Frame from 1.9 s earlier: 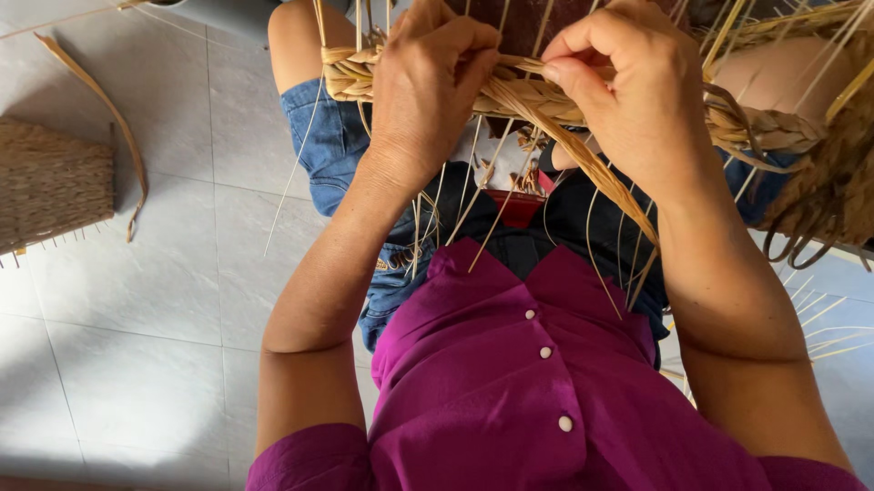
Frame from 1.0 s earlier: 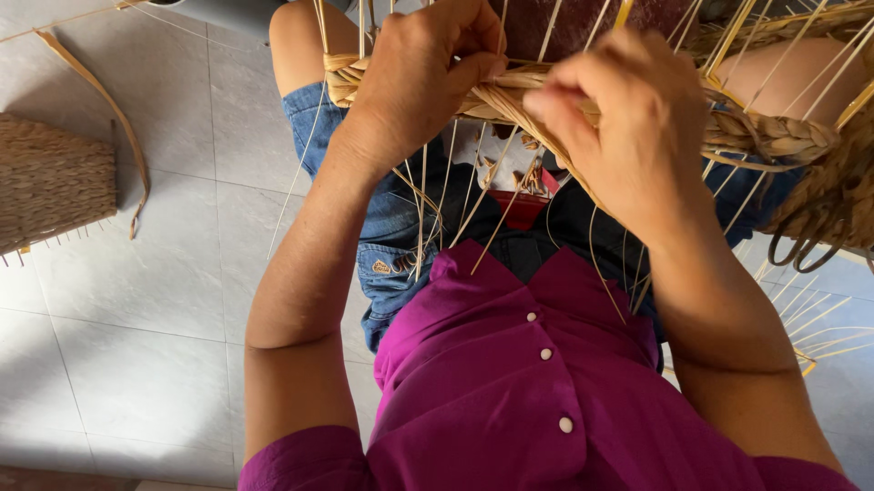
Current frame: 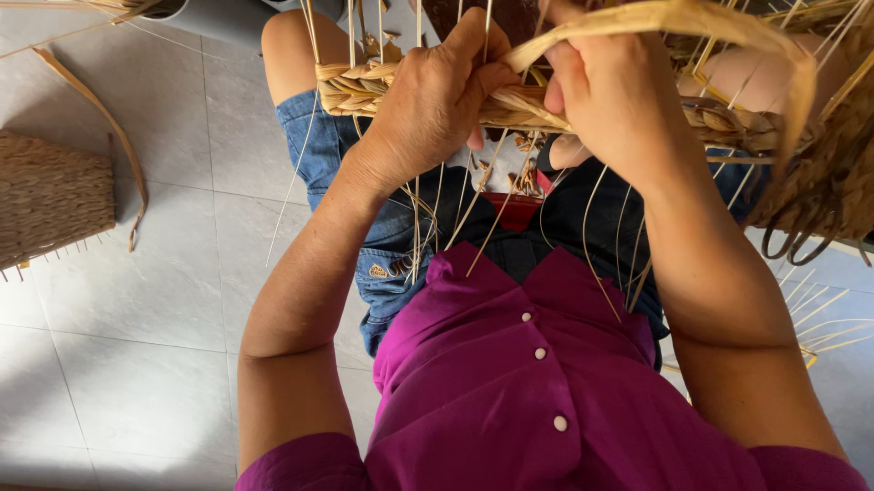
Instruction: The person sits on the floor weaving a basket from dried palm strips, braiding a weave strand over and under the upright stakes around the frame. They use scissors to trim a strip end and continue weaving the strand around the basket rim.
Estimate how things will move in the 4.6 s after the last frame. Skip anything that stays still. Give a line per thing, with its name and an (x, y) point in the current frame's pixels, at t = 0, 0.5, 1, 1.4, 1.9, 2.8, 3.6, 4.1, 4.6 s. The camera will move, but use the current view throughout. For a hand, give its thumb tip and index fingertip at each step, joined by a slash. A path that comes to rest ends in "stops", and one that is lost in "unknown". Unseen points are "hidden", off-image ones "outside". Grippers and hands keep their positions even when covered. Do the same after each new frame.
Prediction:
partly woven basket on yellow wire frame: (539, 106) (554, 114) (557, 119) (561, 118) (561, 114) (562, 109) (573, 113) (583, 115) (566, 106)
dried palm weaving strand: (669, 16) (690, 12) (642, 76) (581, 98) (595, 122) (649, 20) (621, 25) (608, 97) (635, 111)
left hand: (506, 67)/(496, 59) (493, 43)/(495, 44) (523, 64)/(510, 72) (532, 44)/(531, 66) (532, 57)/(526, 37) (543, 80)/(540, 59) (556, 54)/(545, 51) (582, 63)/(581, 66) outside
right hand: (569, 49)/(544, 24) (742, 10)/(714, 35) (766, 32)/(771, 6) (629, 99)/(642, 92) (593, 141)/(613, 126) (599, 53)/(588, 40) (798, 118)/(763, 138) (618, 100)/(644, 86) (676, 123)/(694, 119)

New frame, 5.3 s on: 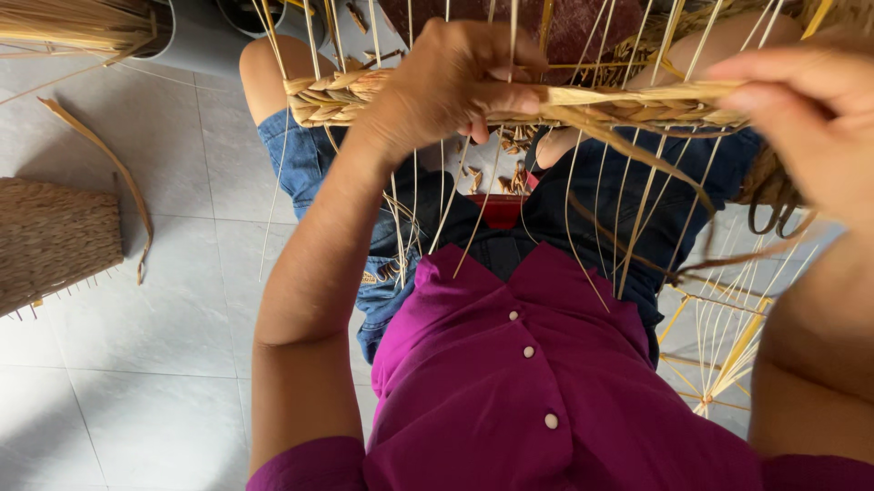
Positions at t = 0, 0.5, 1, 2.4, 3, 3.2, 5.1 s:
partly woven basket on yellow wire frame: (546, 106) (548, 104) (540, 101) (553, 104) (549, 108) (543, 110) (567, 111)
dried palm weaving strand: (642, 95) (586, 26) outside (673, 101) (694, 120) (681, 114) (609, 108)
left hand: (527, 91)/(528, 69) (537, 72)/(517, 72) (537, 37)/(523, 35) outside (533, 71)/(550, 57) (552, 69)/(556, 71) (553, 63)/(566, 43)
right hand: (704, 110)/(698, 88) (635, 10)/(621, 18) unknown

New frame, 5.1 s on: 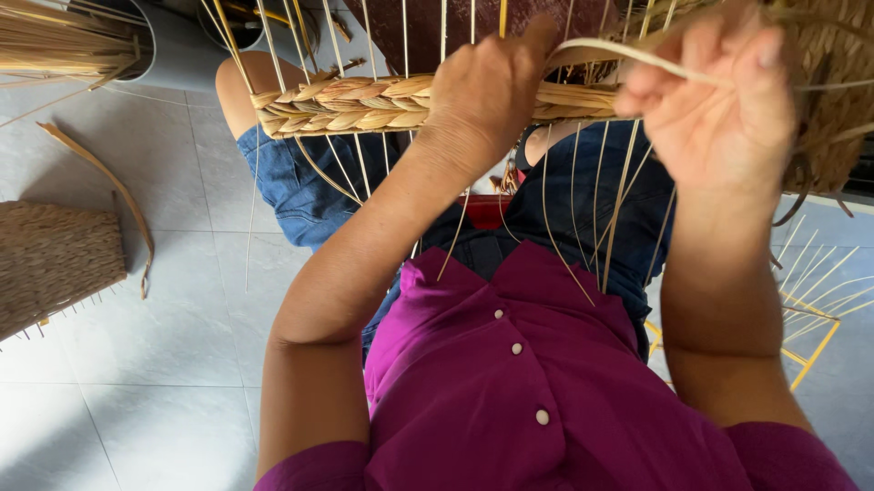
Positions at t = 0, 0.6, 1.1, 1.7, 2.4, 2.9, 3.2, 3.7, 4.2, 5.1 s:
partly woven basket on yellow wire frame: (539, 101) (532, 95) (499, 99) (515, 104) (532, 104) (538, 109) (542, 108) (518, 103) (517, 102) (564, 99)
dried palm weaving strand: (580, 95) (580, 83) (639, 109) (630, 101) (606, 38) (600, 31) (636, 75) (629, 93) (643, 97) (690, 93)
left hand: (520, 53)/(532, 31) (520, 15)/(534, 32) (431, 9)/outside (546, 70)/(533, 44) (552, 79)/(552, 71) (547, 62)/(542, 63) (562, 65)/(560, 73) outside/(559, 19) outside (582, 59)/(570, 58)
right hand: (751, 55)/(691, 74) (614, 74)/(609, 60) (698, 104)/(698, 86) (700, 121)/(699, 100) unknown

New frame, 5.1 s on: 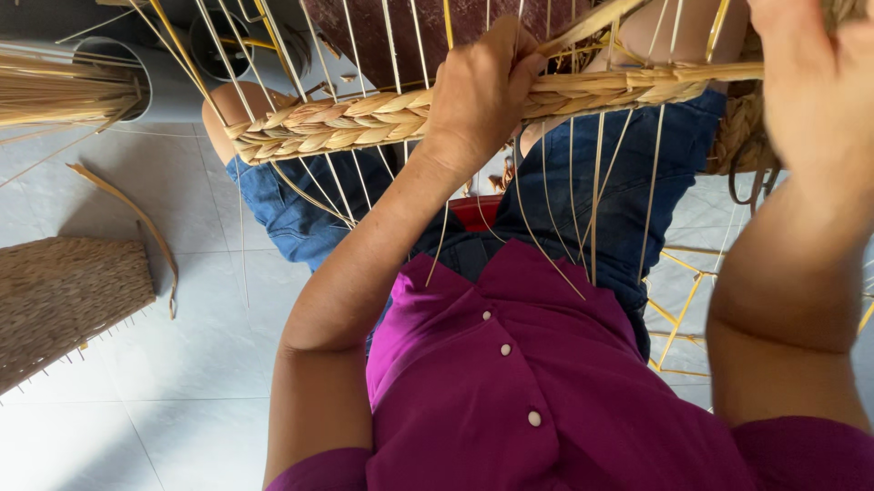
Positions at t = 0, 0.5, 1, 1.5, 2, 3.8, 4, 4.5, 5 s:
partly woven basket on yellow wire frame: (526, 95) (528, 97) (513, 100) (518, 99) (485, 102) (461, 77) (477, 91) (459, 112) (459, 112)
dried palm weaving strand: (642, 78) (587, 14) (554, 11) (598, 53) (613, 91) (634, 111) stops
long dried palm strip: hidden hidden hidden hidden hidden hidden outside (499, 192) (652, 176)
left hand: (541, 52)/(529, 52) (540, 75)/(531, 53) (528, 47)/(523, 50) (562, 69)/(566, 47) outside/(532, 19) (526, 141)/(542, 114) (610, 187)/(656, 148) (390, 199)/(421, 167) (453, 164)/(460, 134)

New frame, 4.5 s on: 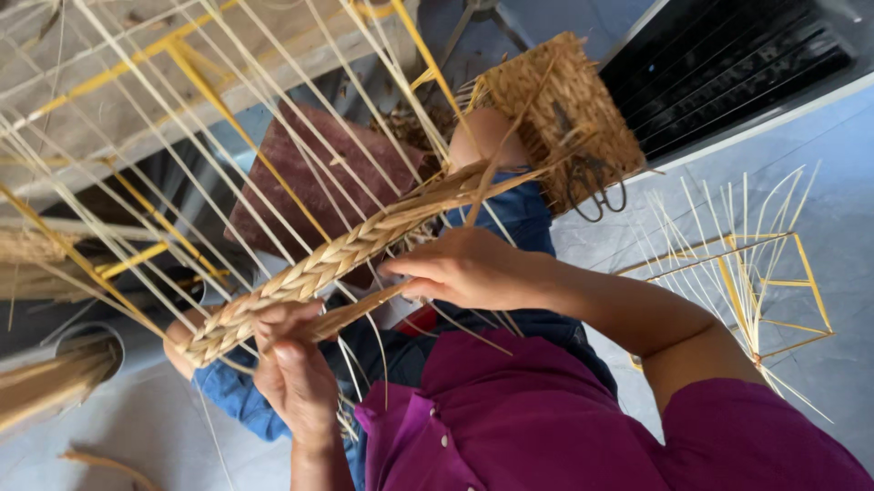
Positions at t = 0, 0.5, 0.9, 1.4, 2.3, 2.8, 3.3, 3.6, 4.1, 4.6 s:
metal scissors: (586, 175) (586, 175) (586, 175) (586, 175) (595, 171) (662, 196) (481, 320) (490, 315) (614, 154) (563, 181)
long dried palm strip: (376, 300) (482, 239) (462, 246) (422, 280) (465, 370) (465, 366) (445, 383) (450, 382) (457, 376) (497, 310)
left hand: (291, 341)/(312, 309) (343, 296)/(340, 274) (407, 271)/(401, 253) (377, 280)/(382, 270) (371, 326)/(370, 307) (372, 325)/(362, 313) (394, 336)/(384, 317) (407, 332)/(401, 313) (400, 327)/(365, 292) (463, 304)/(456, 290)
right hand: (410, 300)/(385, 266) (620, 188)/(612, 163) (453, 268)/(451, 240) (493, 292)/(489, 300) (601, 178)/(607, 152) (648, 196)/(650, 158) (530, 369)/(485, 283) (530, 359)/(495, 279) (601, 169)/(604, 133) (569, 189)/(569, 162)

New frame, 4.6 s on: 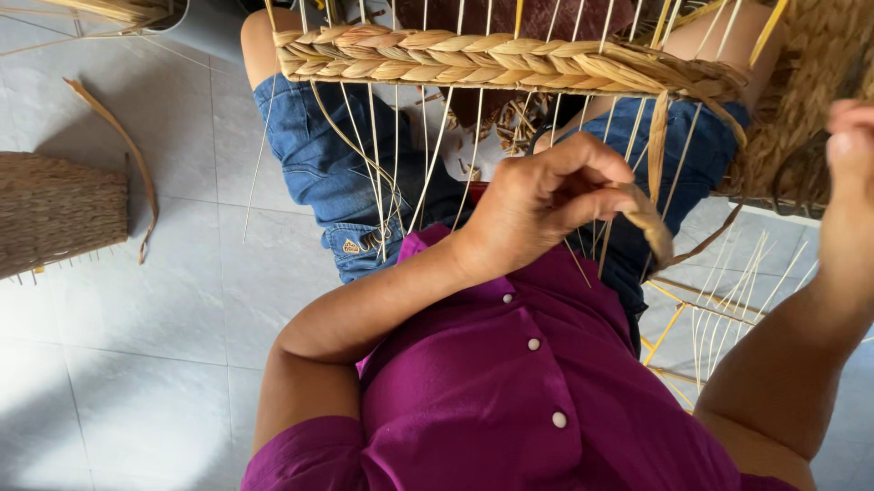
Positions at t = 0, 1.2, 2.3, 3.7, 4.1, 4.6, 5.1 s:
partly woven basket on yellow wire frame: (505, 61) (560, 76) (533, 72) (511, 74) (519, 73) (549, 67) (523, 76)
dried palm weaving strand: (658, 130) (658, 130) (677, 98) outside (697, 54) (712, 69) hidden
long dried palm strip: (653, 229) (612, 68) (660, 77) (668, 121) (671, 122) (666, 120) (674, 88)
left hand: (620, 200)/(625, 181) (591, 58)/(587, 44) (603, 41)/(608, 34) (609, 36)/(606, 41) (636, 50)/(638, 48) outside (639, 55)/(647, 41)
right hand: (785, 165)/(816, 136) (628, 60)/(641, 51) (708, 147)/(707, 125) unknown

